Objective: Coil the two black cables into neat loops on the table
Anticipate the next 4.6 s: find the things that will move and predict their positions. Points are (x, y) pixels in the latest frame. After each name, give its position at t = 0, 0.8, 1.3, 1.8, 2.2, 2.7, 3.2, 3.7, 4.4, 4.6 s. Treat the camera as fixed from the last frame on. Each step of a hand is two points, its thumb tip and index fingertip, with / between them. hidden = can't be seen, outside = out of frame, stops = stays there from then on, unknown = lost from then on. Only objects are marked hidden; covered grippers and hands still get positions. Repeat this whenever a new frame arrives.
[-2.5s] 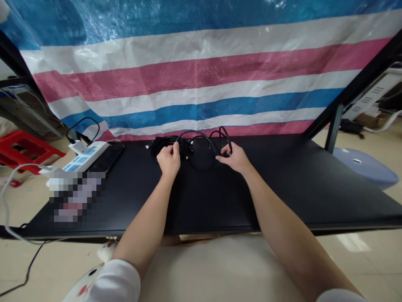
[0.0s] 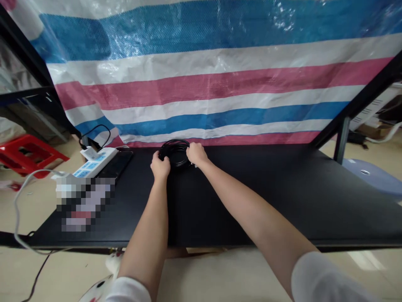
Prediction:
black cable: (175, 154) (230, 158) (240, 149) (236, 146) (222, 145) (207, 144) (214, 150) (210, 153) (204, 153) (205, 152)
black cable: (216, 160) (233, 162) (244, 155) stops
left hand: (166, 157)/(162, 150) (194, 163)/(195, 160) (183, 160)/(184, 160) (212, 167)/(208, 160) (195, 155)/(192, 158) (167, 155)/(168, 156) (151, 154)/(156, 157) (146, 154)/(149, 159) (155, 150)/(159, 157) (154, 150)/(158, 157)
right hand: (189, 149)/(188, 149) (241, 159)/(240, 152) (257, 147)/(254, 148) (257, 143)/(247, 141) (269, 144)/(250, 144) (263, 151)/(260, 153) (294, 148)/(288, 154) (305, 153)/(294, 158) (235, 157)/(251, 148) (238, 152)/(251, 151)

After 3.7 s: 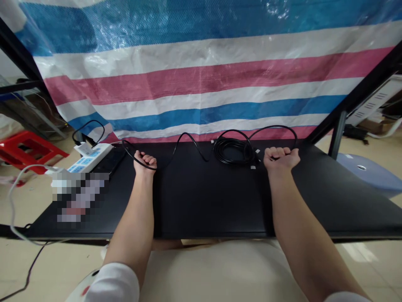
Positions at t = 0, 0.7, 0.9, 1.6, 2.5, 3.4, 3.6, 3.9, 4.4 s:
black cable: (202, 148) (196, 148) (196, 147) (209, 142) (210, 145) (201, 158) (200, 159) (199, 159) (199, 165)
left hand: (138, 150)/(140, 155) (147, 146)/(150, 153) (146, 145)/(149, 153) (170, 145)/(173, 154) (183, 146)/(178, 160) (201, 163)/(188, 166) (196, 157)/(186, 163) (186, 151)/(185, 151) (189, 160)/(193, 158)
right hand: (296, 148)/(285, 153) (227, 152)/(244, 143) (230, 147)/(243, 146) (224, 148)/(238, 148) (215, 156)/(224, 157) (207, 156)/(215, 165) (207, 157)/(215, 164) (206, 159)/(209, 152) (200, 170)/(204, 161)

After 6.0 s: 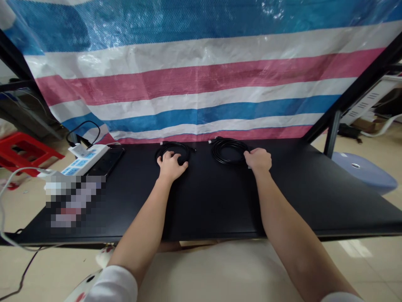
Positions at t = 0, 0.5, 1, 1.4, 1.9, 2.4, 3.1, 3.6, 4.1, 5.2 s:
black cable: (231, 149) (227, 142) (210, 145) (202, 141) (205, 147) (206, 143) (217, 143) (222, 139) (205, 144) (195, 161)
left hand: (184, 163)/(182, 157) (190, 161)/(186, 150) (171, 146)/(175, 151) (151, 145)/(158, 152) (143, 149)/(150, 154) (148, 144)/(153, 147) (164, 144)/(165, 152) (163, 143)/(166, 149) (178, 148)/(178, 156) (192, 153)/(184, 159)
right hand: (241, 150)/(247, 153) (248, 137)/(245, 139) (258, 138)/(253, 141) (251, 145)/(247, 152) (271, 135)/(269, 146) (232, 147)/(250, 144) (249, 134)/(254, 145) (266, 129)/(258, 142) (211, 155)/(218, 157) (200, 163)/(211, 168)

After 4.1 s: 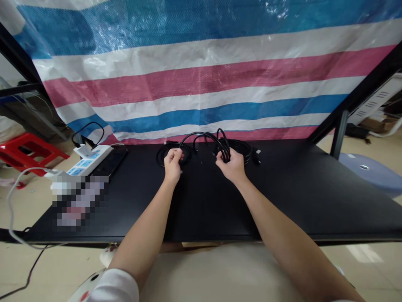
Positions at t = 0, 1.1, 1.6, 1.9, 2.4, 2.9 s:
black cable: (209, 144) (198, 162) (195, 159) (182, 147) (175, 151) (176, 153)
left hand: (181, 148)/(181, 157) (195, 154)/(187, 159) (190, 151)/(178, 162) (171, 148)/(161, 148) (179, 161)/(180, 160) (186, 162)/(187, 157)
right hand: (214, 156)/(221, 157) (203, 164)/(214, 169) (202, 159)/(208, 164) (196, 149)/(197, 151) (186, 150)/(190, 149) (200, 151)/(198, 152)

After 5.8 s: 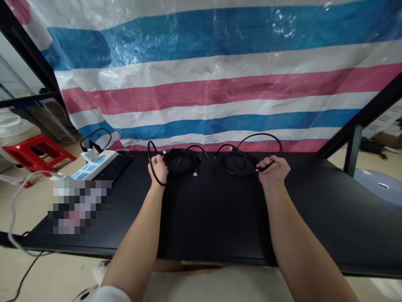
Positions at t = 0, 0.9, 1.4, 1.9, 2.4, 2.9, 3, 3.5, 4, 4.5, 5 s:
black cable: (212, 156) (219, 149) (208, 152) (211, 152) (203, 164) (193, 163) (195, 162) (195, 162) (177, 160) stops
left hand: (158, 155)/(162, 158) (161, 149)/(165, 160) (166, 151)/(171, 161) (179, 157)/(179, 168) (184, 159)/(181, 171) (180, 159)/(177, 166) (182, 156)/(180, 162) (177, 153)/(177, 157) (170, 164)/(160, 154) (182, 170)/(183, 168) (183, 171)/(191, 165)
right hand: (269, 153)/(273, 158) (254, 146)/(251, 159) (222, 156)/(232, 161) (239, 152)/(232, 165) (211, 161)/(221, 170) (201, 165)/(211, 173) (205, 161)/(210, 172) (203, 160)/(204, 171) (189, 159)/(190, 161) (205, 152)/(209, 151) (253, 165)/(260, 164)

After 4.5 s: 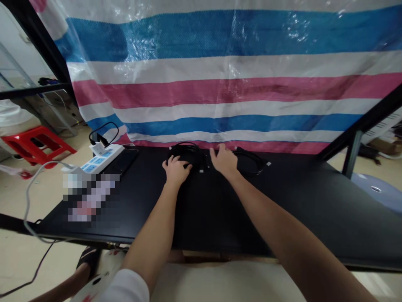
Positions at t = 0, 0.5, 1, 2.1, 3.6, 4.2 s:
black cable: (249, 163) (247, 162) (248, 161) (245, 157) (235, 156) (232, 155)
left hand: (189, 166)/(190, 164) (191, 167)/(197, 161) (193, 165)/(198, 159) (201, 157)/(202, 165) (189, 150)/(189, 155) (175, 153)/(178, 156)
right hand: (212, 149)/(216, 149) (258, 164)/(264, 163) (259, 164)/(259, 167) (283, 147)/(265, 153) unknown

